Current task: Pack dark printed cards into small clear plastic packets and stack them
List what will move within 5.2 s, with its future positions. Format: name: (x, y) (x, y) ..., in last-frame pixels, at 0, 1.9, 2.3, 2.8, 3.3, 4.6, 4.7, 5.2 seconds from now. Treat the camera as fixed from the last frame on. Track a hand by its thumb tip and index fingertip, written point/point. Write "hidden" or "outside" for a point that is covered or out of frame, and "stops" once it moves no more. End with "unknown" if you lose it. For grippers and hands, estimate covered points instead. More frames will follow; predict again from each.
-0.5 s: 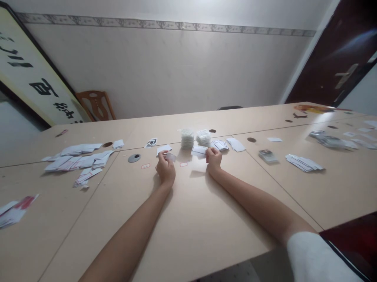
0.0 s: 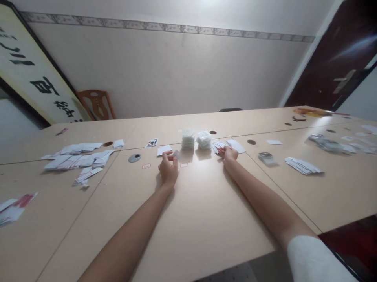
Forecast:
dark printed sticker card: (176, 155) (212, 120) (209, 122) (199, 144) (199, 144) (199, 146) stops
small clear plastic box: (204, 135) (202, 136) (200, 136) (190, 158) (190, 155) (190, 160) (190, 160) (192, 163)
left hand: (174, 157)/(172, 153) (180, 163)/(185, 160) (181, 163)/(185, 158) (185, 161)/(185, 159) (190, 161)/(181, 152) (190, 161)/(189, 159) (190, 161)/(190, 161) (188, 162)/(189, 165)
right hand: (224, 147)/(225, 147) (198, 138)/(209, 128) (196, 140)/(209, 124) (192, 158)/(202, 144) (192, 160)/(200, 145) (193, 157)/(200, 148) stops

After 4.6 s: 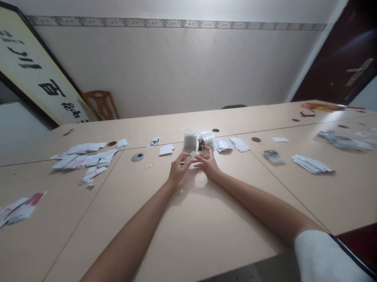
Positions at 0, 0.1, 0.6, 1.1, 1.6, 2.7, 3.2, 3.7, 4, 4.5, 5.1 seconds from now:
left hand: (192, 160)/(191, 158) (192, 160)/(192, 159) (191, 161)/(192, 164) (190, 162)/(191, 165) (191, 162)/(192, 167) (193, 160)/(193, 165) (183, 155)/(185, 158) (188, 158)/(191, 159) (194, 164)/(191, 160) (190, 160)/(189, 159) (188, 160)/(189, 160)
right hand: (196, 156)/(202, 147) (196, 156)/(202, 147) (195, 156)/(204, 148) (194, 157)/(204, 148) (194, 157)/(204, 148) (195, 156)/(205, 147) (202, 151)/(205, 146) (200, 151)/(204, 146) (196, 157)/(202, 145) stops

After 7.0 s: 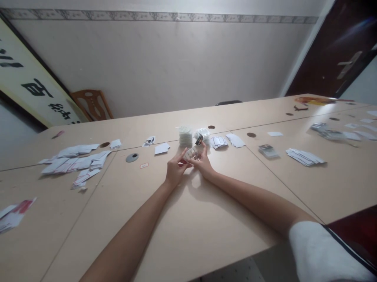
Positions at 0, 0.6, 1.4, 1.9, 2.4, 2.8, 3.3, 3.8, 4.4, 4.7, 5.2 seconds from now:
dark printed sticker card: (199, 139) (200, 138) (199, 139) (199, 138) (198, 138) (198, 138) (199, 137) (198, 138) (199, 135) (200, 94) (267, 1)
small clear plastic box: (191, 155) (192, 155) (191, 155) (191, 155) (191, 155) (192, 155) (192, 154) (191, 154) (191, 152) (188, 136) (199, 131)
left hand: (191, 162)/(188, 148) (191, 163)/(187, 148) (191, 163)/(188, 148) (191, 162)/(188, 148) (191, 163)/(188, 148) (191, 163)/(189, 149) (190, 163)/(188, 148) (191, 162)/(187, 148) (190, 161)/(186, 145) (184, 146)/(176, 120) (178, 137)/(175, 136)
right hand: (188, 160)/(199, 141) (190, 159)/(200, 140) (189, 160)/(200, 141) (189, 160)/(199, 139) (189, 160)/(199, 140) (190, 161)/(198, 140) (189, 159)/(200, 139) (189, 160)/(199, 140) (190, 155)/(200, 137) (189, 130)/(202, 101) (199, 126)/(258, 38)

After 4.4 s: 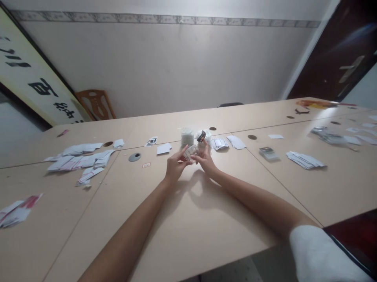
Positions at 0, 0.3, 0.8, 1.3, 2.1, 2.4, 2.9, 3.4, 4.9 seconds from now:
dark printed sticker card: (201, 136) (203, 97) (266, 23) hidden (297, 17) (309, 15) (301, 18) (291, 25) (277, 37)
small clear plastic box: (193, 153) (191, 137) (203, 133) (209, 135) (210, 134) (210, 135) (210, 135) (210, 134) (207, 133)
left hand: (192, 162)/(188, 146) (187, 147)/(180, 122) (184, 138)/(181, 138) (184, 139)/(187, 141) (187, 138)/(187, 136) (184, 138)/(189, 140) (183, 137)/(190, 141) (183, 139)/(187, 139) (180, 133)/(187, 140)
right hand: (191, 155)/(202, 138) (192, 131)/(205, 104) (203, 128)/(258, 52) (204, 138)/(300, 43) (209, 132)/(288, 46) (205, 136)/(300, 47) (208, 133)/(291, 45) (210, 132)/(281, 51) (208, 131)/(271, 64)

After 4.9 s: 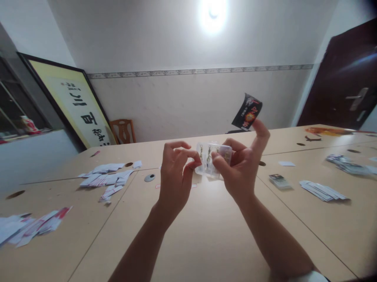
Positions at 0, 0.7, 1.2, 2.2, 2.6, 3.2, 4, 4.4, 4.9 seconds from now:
dark printed sticker card: (247, 112) (253, 113) (255, 112) (249, 114) (250, 114) (259, 109) (249, 103) (254, 99) (237, 109)
small clear plastic box: (213, 159) (214, 159) (216, 158) (215, 159) (215, 159) (222, 154) (222, 150) (227, 149) (216, 156)
left hand: (195, 158)/(200, 163) (193, 160)/(199, 164) (194, 159)/(197, 164) (198, 163)/(196, 167) (201, 160)/(199, 160) (187, 156)/(182, 157) unknown
right hand: (214, 158)/(247, 122) (214, 158)/(252, 123) (218, 155)/(256, 122) (215, 158)/(250, 123) (215, 158)/(250, 124) (222, 152)/(260, 118) (222, 147)/(250, 110) (226, 146)/(254, 106) (217, 156)/(238, 116)

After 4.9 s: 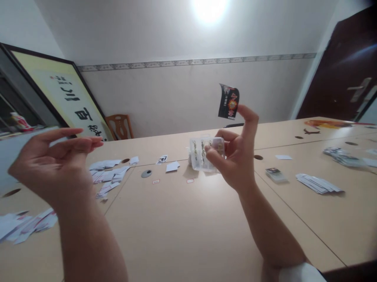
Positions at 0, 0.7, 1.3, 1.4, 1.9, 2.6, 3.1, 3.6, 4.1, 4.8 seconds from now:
dark printed sticker card: (229, 102) (228, 103) (227, 104) (226, 104) (202, 116) (200, 156) (198, 158) (200, 158) (198, 161) (199, 163)
small clear plastic box: (207, 154) (207, 155) (208, 154) (208, 155) (192, 159) (193, 161) (193, 165) (194, 165) (193, 167) (194, 169)
left hand: (100, 141)/(84, 129) (96, 142)/(92, 134) (122, 171)/(119, 169) (122, 160)/(118, 162) (187, 160)/(183, 141) (191, 158)/(183, 149) (193, 164)/(183, 155) (190, 162)/(186, 154) (182, 158)/(185, 155) (185, 159)/(185, 158)
right hand: (209, 153)/(231, 110) (209, 153)/(231, 110) (208, 152)/(231, 111) (207, 151)/(229, 111) (192, 151)/(205, 121) (196, 152)/(207, 157) (193, 157)/(200, 157) (194, 156)/(202, 154) (194, 162)/(201, 158) (195, 158)/(204, 159)

